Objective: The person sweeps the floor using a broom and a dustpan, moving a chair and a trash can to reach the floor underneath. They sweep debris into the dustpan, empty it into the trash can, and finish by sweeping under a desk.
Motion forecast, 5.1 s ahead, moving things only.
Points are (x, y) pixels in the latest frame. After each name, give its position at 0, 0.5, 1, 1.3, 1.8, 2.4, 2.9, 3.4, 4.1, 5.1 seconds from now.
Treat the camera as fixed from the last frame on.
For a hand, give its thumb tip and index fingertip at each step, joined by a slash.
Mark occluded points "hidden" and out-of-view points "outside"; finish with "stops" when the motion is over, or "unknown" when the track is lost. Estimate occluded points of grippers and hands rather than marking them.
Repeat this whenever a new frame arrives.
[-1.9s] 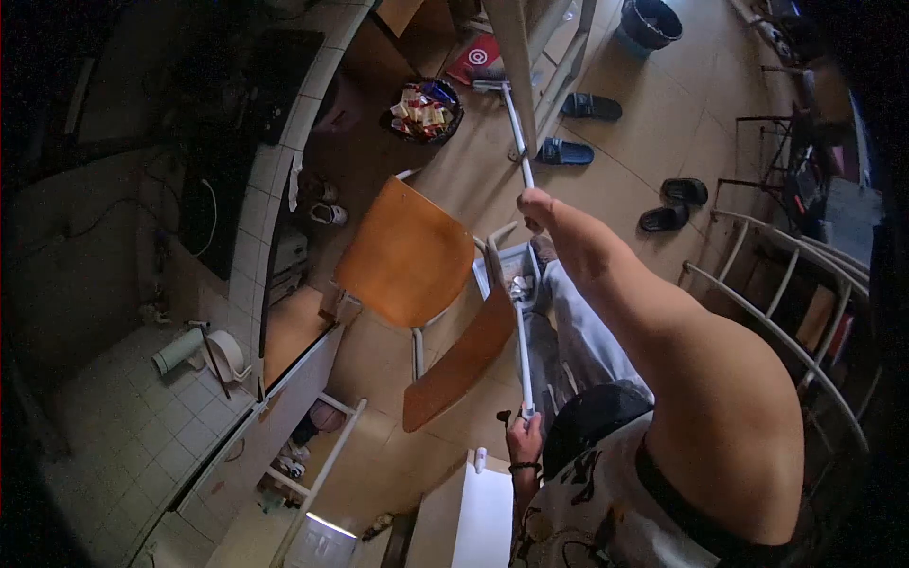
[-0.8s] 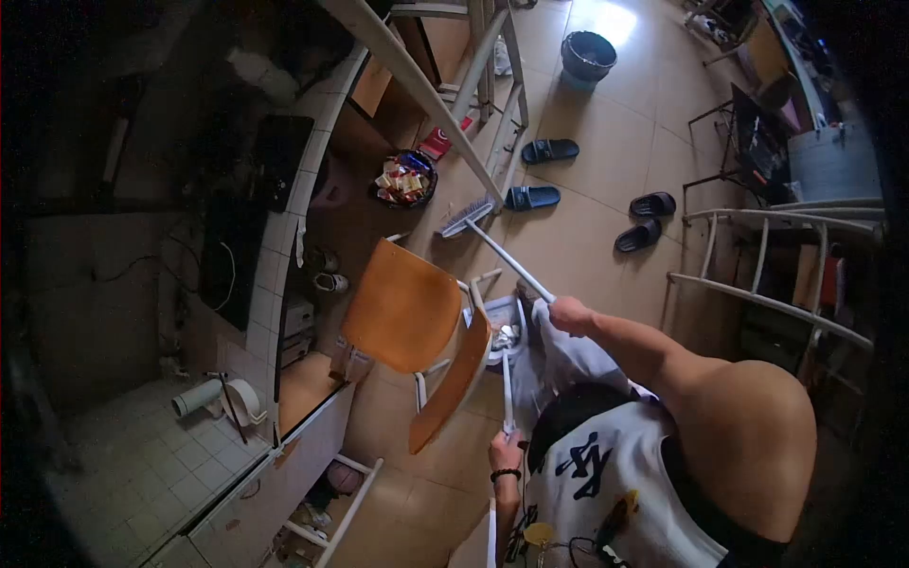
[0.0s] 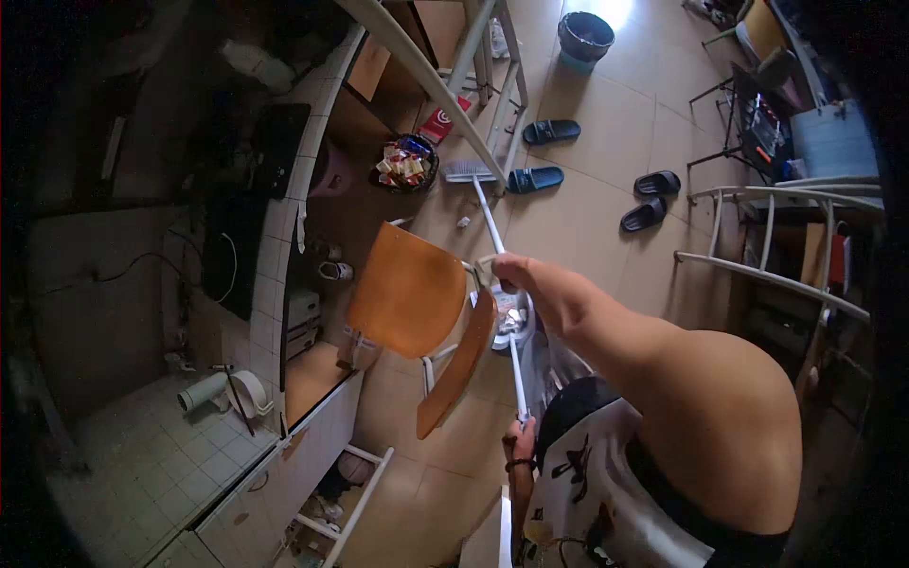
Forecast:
broom with pale blue handle: (487, 213) (503, 226) (508, 256) (491, 230) (526, 273) (509, 226) (583, 203) (601, 224) (627, 298) (650, 340)
long-handled pale blue dustpan: (510, 327) (511, 333) (513, 336) (515, 337) (516, 348) (528, 327) (555, 326) (580, 355) (572, 391) (601, 361)
left hand: (533, 417)/(525, 419) (520, 420)/(517, 429) (521, 420)/(518, 427) (517, 425)/(515, 433) (513, 424)/(513, 424) (531, 420)/(523, 421) (565, 435)/(555, 432) (563, 452)/(554, 451) (544, 478)/(534, 469) (575, 407)/(569, 399)
right hand: (515, 292)/(519, 296) (565, 285)/(570, 290) (565, 308)/(564, 310) (542, 300)/(540, 301) (568, 325)/(570, 328) (574, 237)/(576, 242) (656, 212)/(653, 207) (673, 240)/(672, 239) (668, 340)/(666, 338) (690, 368)/(696, 380)

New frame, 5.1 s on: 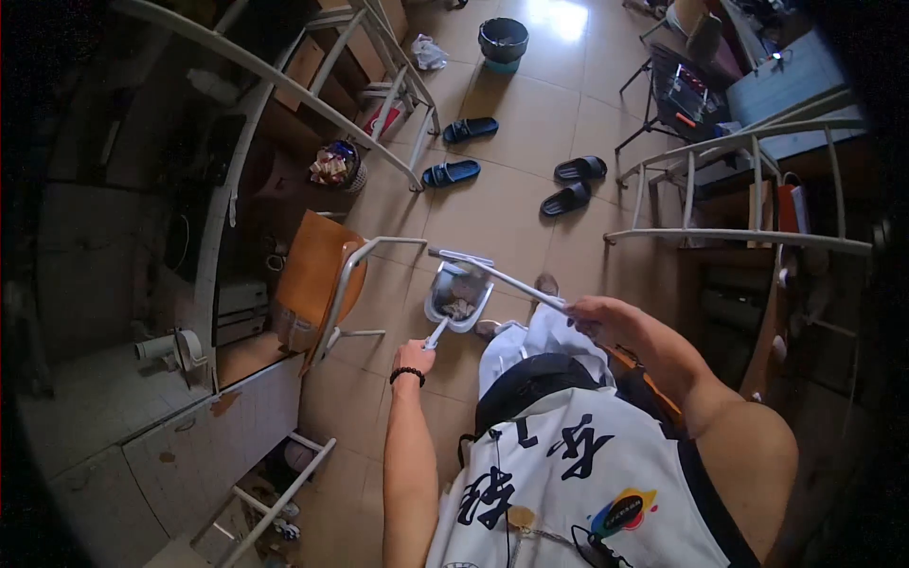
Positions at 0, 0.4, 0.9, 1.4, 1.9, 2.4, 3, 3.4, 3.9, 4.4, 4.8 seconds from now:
broom with pale blue handle: (504, 278) (494, 271) (465, 298) (410, 288) (452, 313) (469, 199) (400, 170) (450, 202) (514, 234) (512, 227) (511, 288)
long-handled pale blue dustpan: (457, 304) (448, 315) (431, 337) (416, 354) (418, 353) (438, 279) (439, 267) (450, 258) (452, 280) (452, 291) (450, 295)
left hand: (430, 348)/(428, 343) (431, 353)/(429, 352) (428, 390)/(424, 384) (414, 402)/(415, 407) (424, 413)/(419, 411) (427, 349)/(420, 345) (452, 350)/(452, 363) (439, 344)/(434, 344) (423, 347)/(420, 343) (425, 326)/(423, 326) (426, 331)/(425, 334)
right hand: (563, 310)/(573, 323) (532, 311)/(541, 321) (549, 313)/(560, 332) (457, 317)/(465, 317) (533, 317)/(549, 329) (536, 213)/(550, 228) (439, 177)/(448, 186) (508, 224)/(508, 228) (578, 272)/(576, 276) (532, 288)/(537, 284) (580, 316)/(584, 318)

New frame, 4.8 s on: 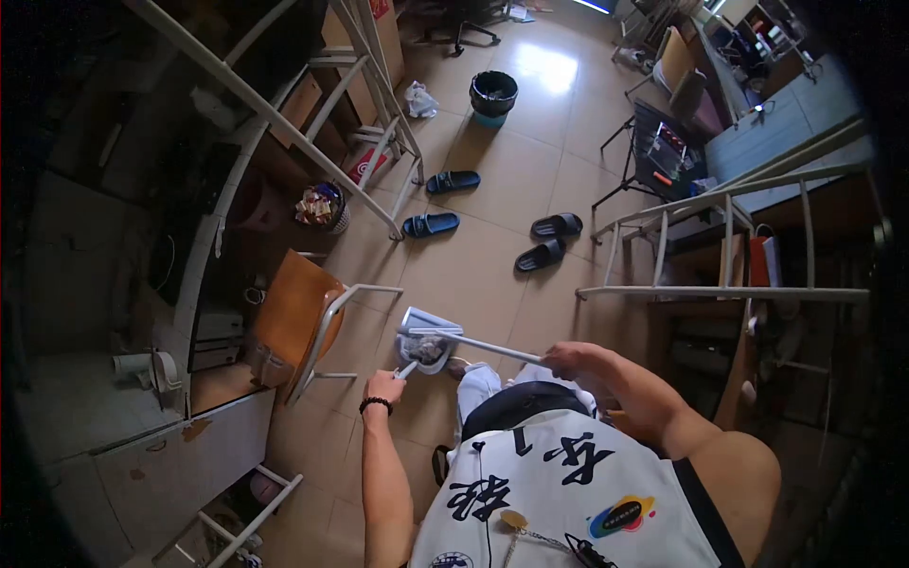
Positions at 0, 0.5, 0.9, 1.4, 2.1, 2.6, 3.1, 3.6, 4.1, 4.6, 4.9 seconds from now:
broom with pale blue handle: (483, 345) (534, 204) (570, 136) (592, 152) (560, 149) (450, 181) (434, 181) (479, 188) (464, 193) (511, 215) (532, 243)
long-handled pale blue dustpan: (425, 349) (446, 304) (488, 192) (529, 116) (480, 169) (424, 231) (437, 236) (423, 236) (436, 239) (457, 249) (478, 251)
left hand: (401, 382)/(399, 385) (411, 359)/(409, 363) (469, 249)/(460, 252) (512, 159)/(504, 161) (472, 232)/(463, 231) (433, 315)/(427, 316) (429, 339)/(422, 336) (418, 336)/(411, 332) (417, 338)/(410, 336) (422, 346)/(412, 340) (437, 349)/(428, 343)
right hand: (547, 373)/(552, 374) (598, 245)/(603, 249) (615, 172)/(619, 177) (642, 189)/(643, 195) (635, 189)/(635, 194) (532, 203)/(519, 196) (477, 207)/(480, 208) (546, 201)/(550, 197) (528, 208)/(531, 208) (584, 244)/(589, 247) (578, 279)/(581, 283)

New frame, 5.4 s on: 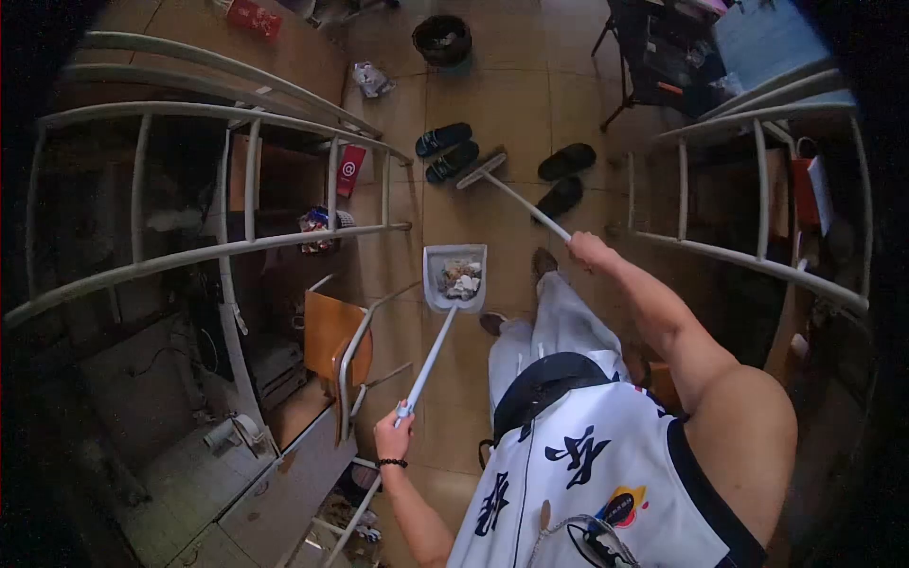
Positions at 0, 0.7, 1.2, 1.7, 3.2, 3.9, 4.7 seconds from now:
broom with pale blue handle: (520, 199) (475, 326) (449, 335) (439, 274) (553, 151) (537, 48) outside
long-handled pale blue dustpan: (456, 288) (427, 363) (410, 370) (401, 369) (478, 230) (476, 77) (446, 21)
left hand: (409, 415)/(406, 405) (411, 397)/(411, 394) (404, 416)/(405, 409) (403, 414)/(404, 408) (449, 306)/(447, 305) (451, 141)/(449, 140) (479, 21)/(475, 31)
right hand: (571, 260)/(577, 257) (513, 372)/(515, 375) (529, 376)/(535, 386) (480, 315)/(483, 316) (611, 241)/(618, 245) (599, 107)/(602, 111) outside

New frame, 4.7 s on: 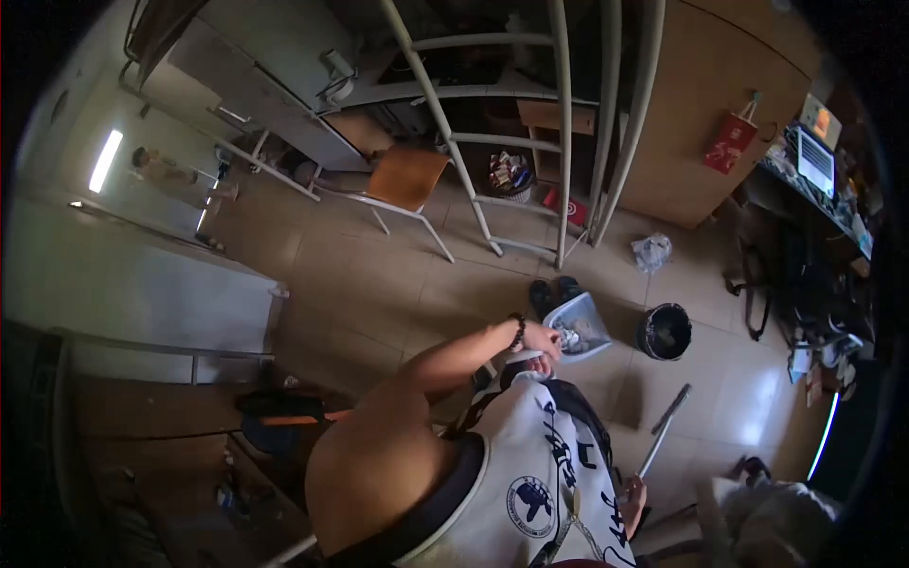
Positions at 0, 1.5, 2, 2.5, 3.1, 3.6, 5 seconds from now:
broom with pale blue handle: (658, 440) (760, 395) (758, 417) (754, 418) (742, 413) stops
long-handled pale blue dustpan: (575, 331) (747, 284) (766, 339) (746, 328) (731, 331) (708, 326) (708, 296)
left hand: (560, 359)/(559, 352) (682, 412)/(684, 403) (706, 446)/(703, 438) (678, 441)/(669, 436) (649, 450)/(645, 435) (620, 445)/(609, 446) (625, 429)/(612, 430)
right hand: (639, 482)/(632, 480) (746, 444)/(744, 456) (737, 462)/(733, 474) (736, 461)/(732, 475) (725, 466)/(727, 466) (725, 467)/(724, 459) (733, 467)/(731, 456)

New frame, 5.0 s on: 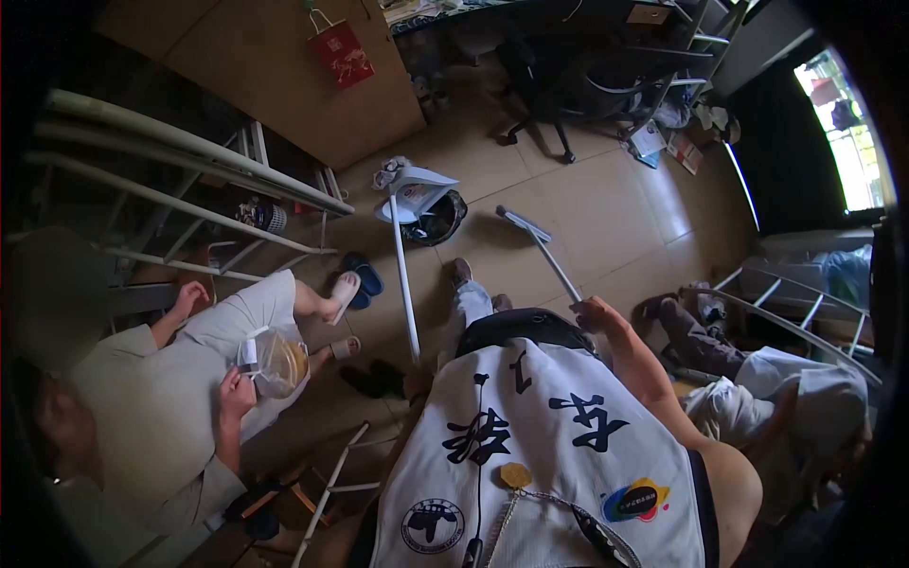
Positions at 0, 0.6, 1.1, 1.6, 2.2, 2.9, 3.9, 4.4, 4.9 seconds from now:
broom with pale blue handle: (551, 260) (554, 255) (588, 244) (626, 251) (588, 221) (490, 288) (393, 247) (403, 254) (402, 317)
long-handled pale blue dustpan: (412, 197) (424, 182) (484, 161) (556, 206) (491, 267) (449, 276) (383, 305) (381, 327) (389, 355)
left hand: (416, 365)/(410, 372) (409, 372)/(400, 378) (416, 362)/(404, 368) (479, 305)/(477, 309) (450, 337)/(445, 342) (436, 316)/(435, 321) (395, 359)/(406, 369) (402, 380)/(410, 391) (433, 411)/(431, 416)
right hand: (580, 318)/(571, 308) (574, 315)/(575, 317) (597, 299)/(598, 312) (626, 310)/(625, 323) (598, 269)/(597, 278) (529, 342)/(529, 333) (460, 284)/(452, 278) (456, 280)/(455, 274) (456, 304)/(444, 296)

